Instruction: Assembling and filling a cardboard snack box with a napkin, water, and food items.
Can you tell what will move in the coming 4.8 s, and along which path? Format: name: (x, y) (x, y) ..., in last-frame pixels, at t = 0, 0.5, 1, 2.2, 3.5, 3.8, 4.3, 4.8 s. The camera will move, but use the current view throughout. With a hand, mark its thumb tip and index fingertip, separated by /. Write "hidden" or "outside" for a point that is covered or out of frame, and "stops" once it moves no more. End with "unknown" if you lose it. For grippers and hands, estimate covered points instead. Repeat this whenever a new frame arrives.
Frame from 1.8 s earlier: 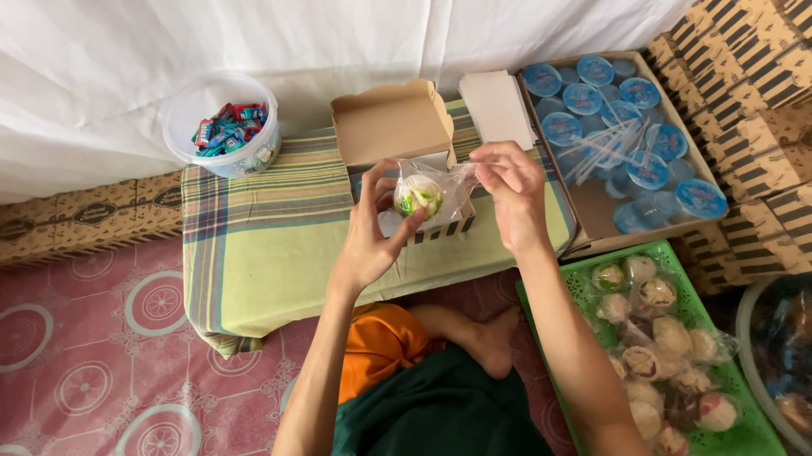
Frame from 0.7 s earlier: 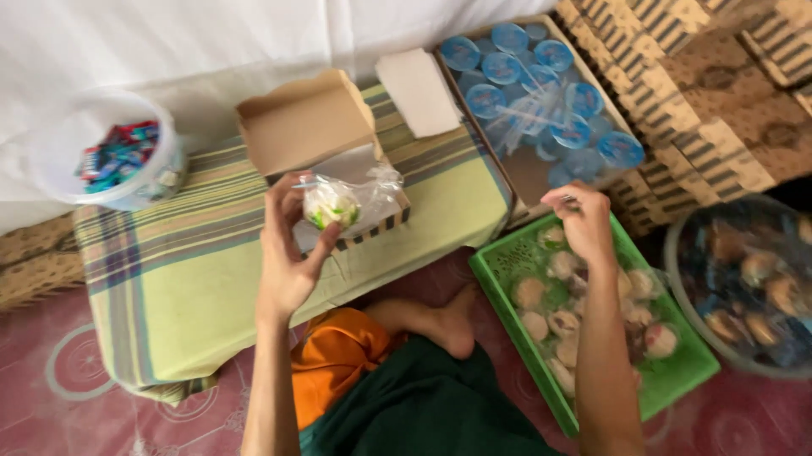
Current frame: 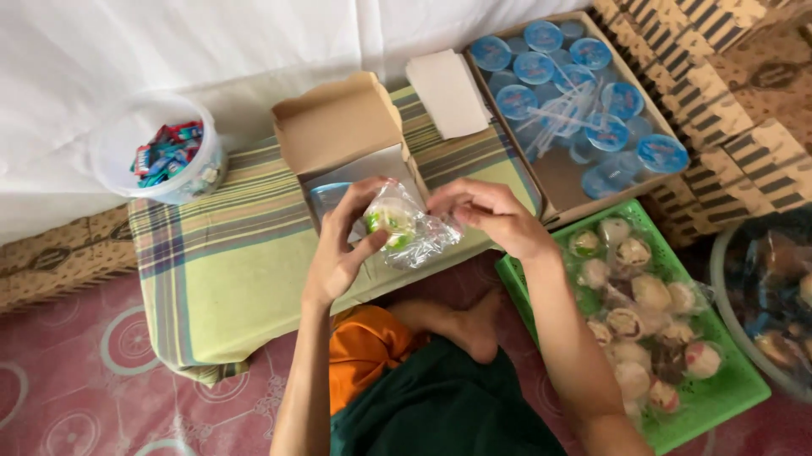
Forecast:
green-and-white cake in clear wrapper: (392, 224) (373, 218) (362, 213) (368, 193) (380, 210) (381, 210) (382, 218) (379, 219)
left hand: (392, 233)/(394, 187) (371, 228)/(373, 179) (365, 227)/(356, 176) (380, 212)/(339, 160) (342, 196)/(345, 197) (348, 198)/(348, 198) (355, 209)/(347, 207) (363, 214)/(359, 199)
right hand: (458, 208)/(432, 202) (441, 198)/(436, 197) (539, 187)/(543, 180) (396, 170)/(398, 170) (396, 185)/(408, 182) (392, 190)/(403, 185) (398, 195)/(400, 191) (377, 200)/(382, 204)

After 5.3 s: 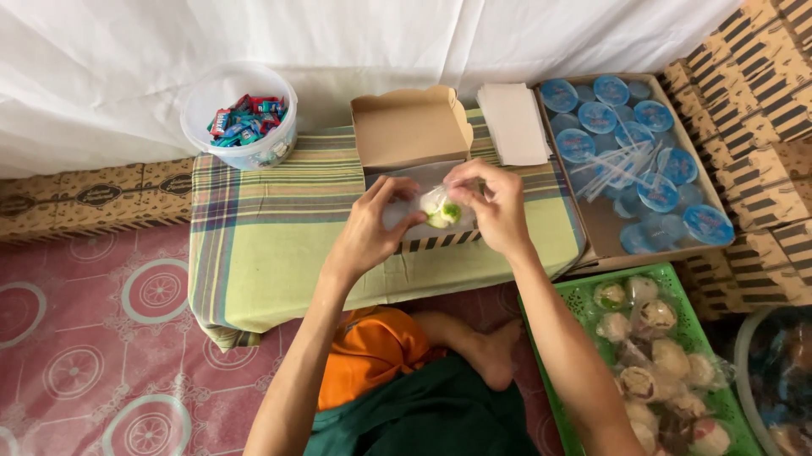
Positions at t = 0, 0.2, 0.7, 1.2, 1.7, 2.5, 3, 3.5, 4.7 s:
green-and-white cake in clear wrapper: (440, 208) (441, 207) (432, 204) (436, 204) (441, 208) (442, 203) (432, 199) (431, 193) (450, 219)
left hand: (423, 218)/(420, 188) (412, 203)/(412, 194) (409, 186)/(411, 177) (433, 184)/(428, 182) (447, 194)/(455, 173) (406, 188)/(413, 190) (452, 211)/(441, 175) (429, 194)/(416, 162) (422, 201)/(417, 203)
right hand: (443, 193)/(448, 190) (459, 181)/(460, 181) (466, 185)/(469, 181) (461, 199)/(462, 189) (431, 217)/(434, 176) (475, 179)/(488, 198) (455, 176)/(461, 177) (464, 186)/(471, 171) (485, 180)/(483, 177)

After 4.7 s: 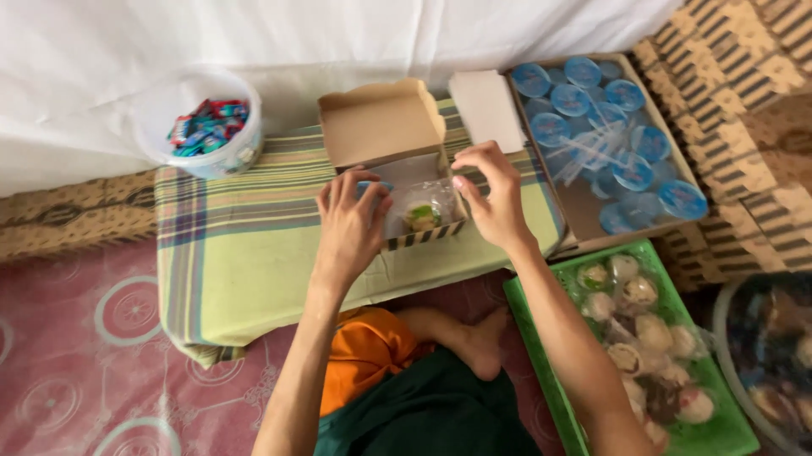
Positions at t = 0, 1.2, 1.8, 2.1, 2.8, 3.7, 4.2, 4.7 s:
sealed water cup with blue lid: (619, 217) (587, 216) (609, 172) (593, 166) (582, 210) stops
left hand: (390, 199)/(386, 201) (395, 199)/(391, 201) (394, 198)/(389, 201) (393, 196)/(388, 199) (394, 201)/(391, 201) (397, 208)/(395, 201) (400, 225)/(391, 225) (398, 229)/(387, 229)
right hand: (451, 172)/(449, 169) (597, 214)/(614, 201) (629, 193)/(621, 188) (613, 175)/(633, 170) (617, 211)/(630, 195) (575, 205)/(577, 206) (423, 201)/(437, 202) (422, 197)/(398, 187)

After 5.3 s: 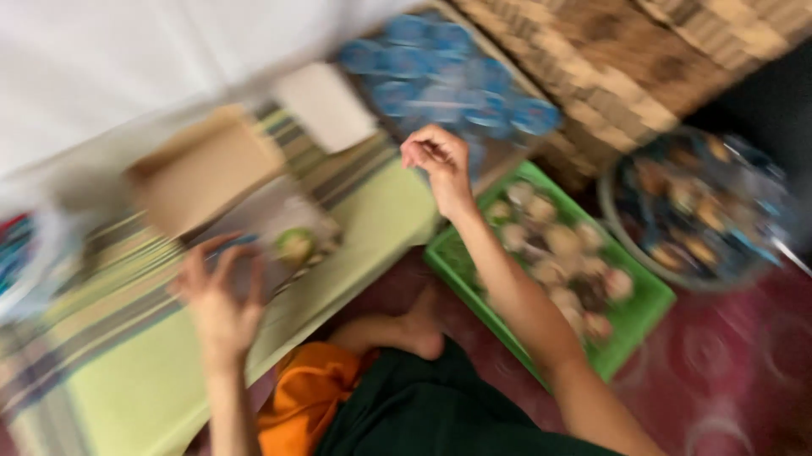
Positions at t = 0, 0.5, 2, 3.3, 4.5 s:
left hand: (262, 267)/(260, 259) (266, 258)/(258, 255) (247, 256)/(246, 257) (245, 256)/(243, 259) (234, 255)/(237, 258)
right hand: (409, 145)/(405, 147) (693, 179)/(744, 175) (359, 171)/(374, 126) (381, 194)/(371, 200) (342, 200)/(359, 148)

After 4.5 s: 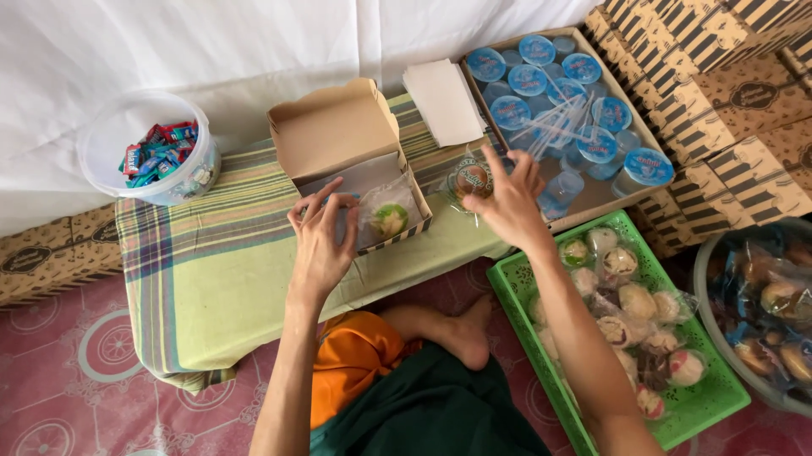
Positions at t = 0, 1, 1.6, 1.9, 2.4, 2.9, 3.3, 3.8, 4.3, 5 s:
brown pastry in labeled wrapper: (472, 182) (462, 147) (377, 168) (372, 178) (372, 188) (364, 185) (364, 185) (364, 185) (364, 185) (371, 182)
left hand: (354, 209)/(355, 212) (347, 208)/(352, 207) (346, 209)/(347, 207) (334, 207)/(333, 213) (341, 207)/(340, 205) (333, 212)/(345, 175) (341, 208)/(345, 196) (341, 206)/(343, 201) (340, 207)/(349, 207) (352, 198)/(363, 192)
right hand: (453, 191)/(480, 150) (467, 150)/(484, 114) (392, 168)/(378, 138) (385, 174)/(364, 156) (379, 167)/(360, 171) (390, 155)/(375, 147) (383, 178)/(382, 174) (397, 181)/(396, 175) (411, 190)/(395, 177) (403, 201)/(386, 170)

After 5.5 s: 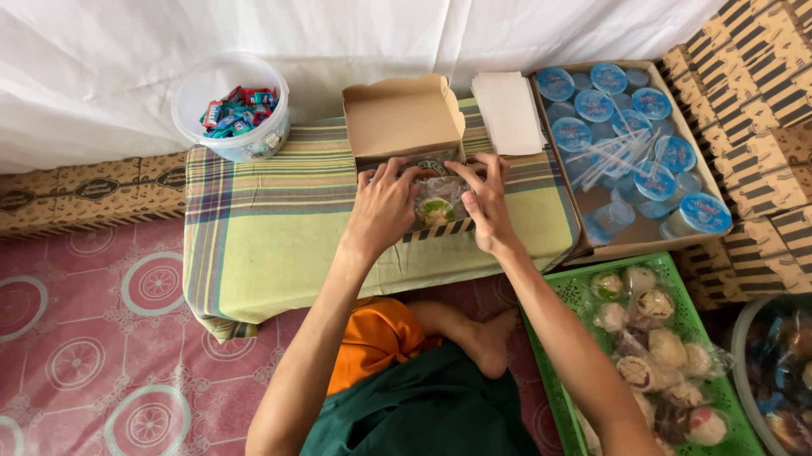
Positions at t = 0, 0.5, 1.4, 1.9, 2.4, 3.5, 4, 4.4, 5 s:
printed cardboard snack box: (412, 160) (413, 163) (417, 179) (417, 180) (414, 165) (420, 190) (419, 191) (423, 187) (412, 162)
left hand: (415, 188)/(421, 180) (345, 136)/(328, 126) (343, 176)/(342, 151) (347, 176)/(345, 154) (351, 164)/(347, 143) (376, 224)/(380, 200) (486, 223)/(468, 183) (410, 224)/(450, 178) (366, 93)/(363, 39)
right hand: (465, 192)/(445, 162) (465, 197)/(439, 170) (498, 176)/(474, 149) (497, 174)/(474, 150) (495, 176)/(473, 146) (480, 183)/(472, 147) (475, 186)/(472, 148) (486, 176)/(467, 144) (466, 194)/(460, 144)

